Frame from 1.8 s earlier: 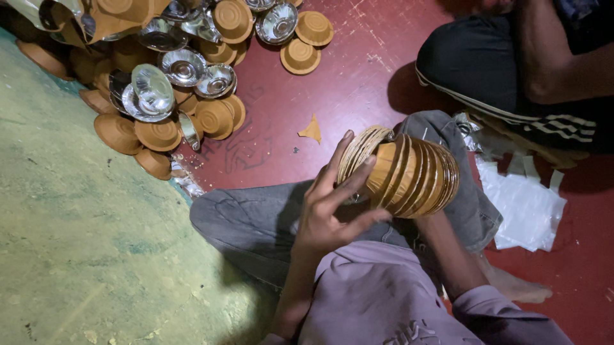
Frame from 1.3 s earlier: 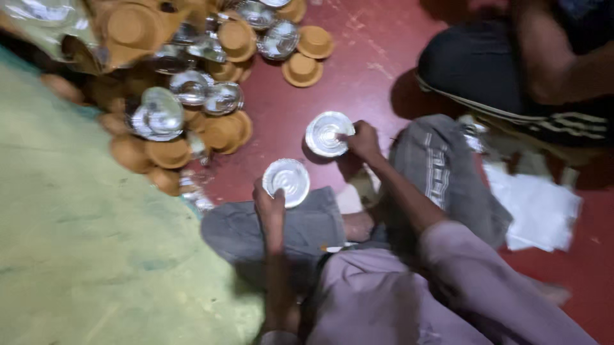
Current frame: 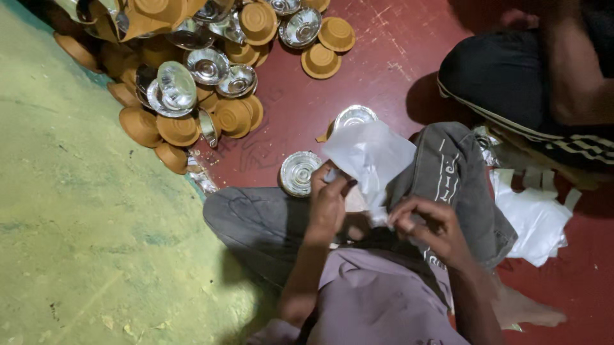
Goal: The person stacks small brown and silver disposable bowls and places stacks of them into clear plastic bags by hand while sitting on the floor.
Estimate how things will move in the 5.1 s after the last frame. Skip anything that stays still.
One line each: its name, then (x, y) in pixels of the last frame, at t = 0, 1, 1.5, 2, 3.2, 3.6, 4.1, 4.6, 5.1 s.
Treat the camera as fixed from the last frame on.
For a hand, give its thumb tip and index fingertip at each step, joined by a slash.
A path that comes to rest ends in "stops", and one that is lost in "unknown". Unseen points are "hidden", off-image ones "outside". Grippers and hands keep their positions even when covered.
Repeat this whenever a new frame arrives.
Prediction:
stack of brown and silver bowls: (301, 173) (301, 173) (301, 173) (336, 206) (337, 183) (346, 175) (345, 213) (350, 184) hidden
stack of brown and silver bowls: (355, 123) (355, 123) (355, 123) (355, 123) (355, 123) (355, 123) (355, 123) (355, 123) (349, 138)
clear plastic bag: (369, 161) (366, 182) (324, 194) (337, 195) (341, 182) (351, 175) (347, 199) (346, 176) hidden
left hand: (354, 174)/(355, 162) (363, 180)/(360, 178) (293, 168)/(291, 171) (298, 171)/(308, 165) (333, 178)/(327, 180) (322, 175)/(320, 186) (340, 182)/(341, 179) (334, 178)/(338, 183) (338, 146)/(319, 149)
right hand: (403, 223)/(393, 218) (485, 184)/(489, 172) (347, 213)/(358, 214) (337, 165)/(332, 157) (340, 197)/(341, 171) (376, 144)/(376, 142) (346, 163)/(340, 169) (353, 193)/(354, 187) (535, 157)/(534, 146)

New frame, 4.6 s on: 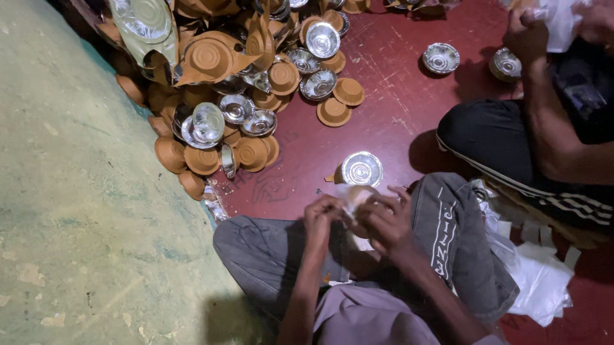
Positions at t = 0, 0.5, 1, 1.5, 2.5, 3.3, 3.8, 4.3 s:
stack of brown and silver bowls: (362, 171) (360, 170) (352, 179) (397, 202) (407, 212) (410, 212) (405, 209) (403, 208)
left hand: (343, 206)/(347, 211) (347, 178)/(329, 180) (338, 190)/(324, 185) (339, 221)/(325, 174) (362, 225)/(378, 194) (386, 239)/(383, 199) (388, 240)/(385, 195) (382, 235)/(379, 190)
right hand: (362, 220)/(363, 214) (530, 199)/(529, 189) (369, 181)/(371, 174) (384, 195)/(382, 183) (396, 201)/(393, 191) (401, 200)/(398, 191) (393, 198)/(391, 191) (389, 197)/(386, 189)

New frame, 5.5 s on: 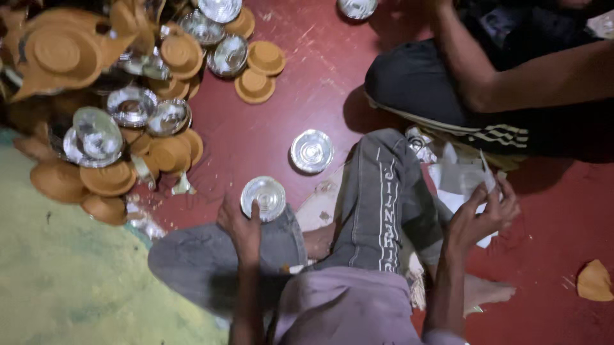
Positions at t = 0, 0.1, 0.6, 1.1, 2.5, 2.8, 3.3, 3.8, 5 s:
stack of brown and silver bowls: (263, 198) (262, 203) (258, 210) stops
clear plastic bag: (468, 177) (432, 166) (334, 197) (339, 193) (309, 174) (297, 184) (294, 208) (294, 188) (279, 219)
left hand: (259, 207)/(230, 198) (259, 204)/(237, 198) (312, 200)/(308, 182) (319, 201)/(321, 201) (304, 206)/(307, 197) (235, 215)/(263, 202) (272, 215)/(268, 204) (282, 214)/(279, 209) (289, 214)/(289, 204)
right hand: (478, 190)/(481, 183) (464, 179)/(461, 169) (360, 216)/(372, 214) (381, 193)/(396, 176) (325, 170)/(321, 178) (332, 183)/(327, 182) (347, 207)/(334, 177) (323, 201)/(309, 177) (289, 220)/(287, 211)

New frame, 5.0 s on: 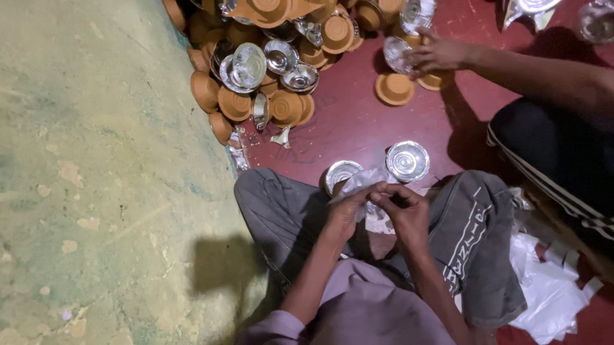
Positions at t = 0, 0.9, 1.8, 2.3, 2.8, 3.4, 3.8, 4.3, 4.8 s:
stack of brown and silver bowls: (343, 178) (343, 178) (338, 206) (371, 221) (373, 189) (364, 191) (387, 216) (388, 194) hidden
clear plastic bag: (365, 189) (356, 198) (338, 201) (371, 211) (368, 191) (365, 194) (387, 211) (387, 194) hidden
left hand: (375, 190)/(376, 183) (341, 183)/(330, 171) (339, 163)/(357, 157) (367, 189)/(373, 183) (354, 179)/(358, 180) (350, 179)/(356, 177) (383, 197)/(386, 192) (375, 197)/(375, 197) (361, 172)/(365, 165)
right hand: (375, 194)/(377, 186) (367, 202)/(364, 188) (349, 238)/(348, 231) (370, 177)/(360, 175) (372, 205)/(375, 177) (386, 202)/(387, 196) (392, 178)/(388, 182) (389, 213)/(391, 197) (542, 218)/(551, 210)

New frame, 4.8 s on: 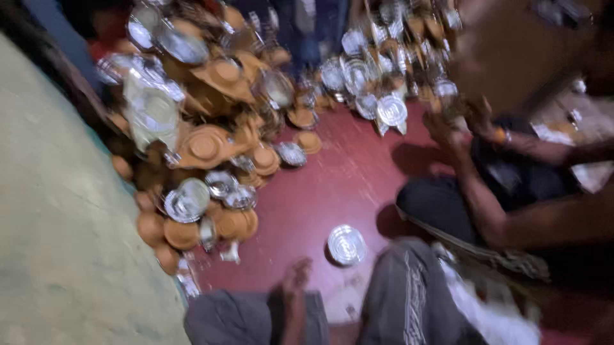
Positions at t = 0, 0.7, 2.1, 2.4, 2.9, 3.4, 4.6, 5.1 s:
stack of brown and silver bowls: (346, 244) (325, 270) (342, 287) (345, 287) (345, 284) (343, 281) (200, 295) (214, 287)
brown and silver bowl: (231, 223) (231, 223) (231, 223) (231, 223) (231, 223) (231, 223) (231, 223) (274, 251)
left hand: (306, 276)/(308, 268) (300, 290)/(294, 283) (332, 338)/(294, 259) (306, 312)/(304, 271) (342, 324)/(308, 260) (329, 317)/(316, 265) (189, 307)/(188, 299) (204, 297)/(201, 293)
right hand: (456, 270)/(458, 260) (335, 263)/(337, 239) (349, 263)/(348, 256) (355, 264)/(353, 256) (354, 260)/(353, 252) (356, 259)/(353, 250) (241, 229)/(247, 228) (292, 246)/(286, 247)

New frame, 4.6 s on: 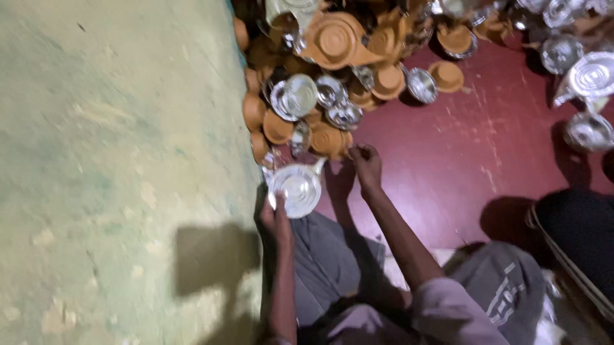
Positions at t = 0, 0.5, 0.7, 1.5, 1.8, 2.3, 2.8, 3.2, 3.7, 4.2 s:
stack of brown and silver bowls: (295, 190) (310, 195) (317, 193) (362, 223) (372, 219) (425, 249) (428, 254) (425, 255) (410, 244) (368, 236)
brown and silver bowl: (326, 140) (374, 186) (425, 227) (422, 224) (465, 265) (461, 285) (460, 291) (456, 289) hidden hidden
left hand: (280, 194)/(279, 185) (295, 193)/(293, 186) (303, 188)/(301, 180) (335, 226)/(355, 217) (351, 221)/(349, 201) (430, 279)/(431, 243) (444, 308)/(442, 255) (400, 274)/(429, 245) (391, 243)/(396, 217) (364, 240)/(353, 217)
right hand: (351, 146)/(354, 148) (390, 190)/(380, 186) (418, 242)/(420, 236) (428, 229)/(435, 226) (454, 265)/(463, 249) (464, 271)/(465, 258) (458, 272)/(455, 258) (453, 273)/(449, 257) (483, 271)/(491, 264) outside

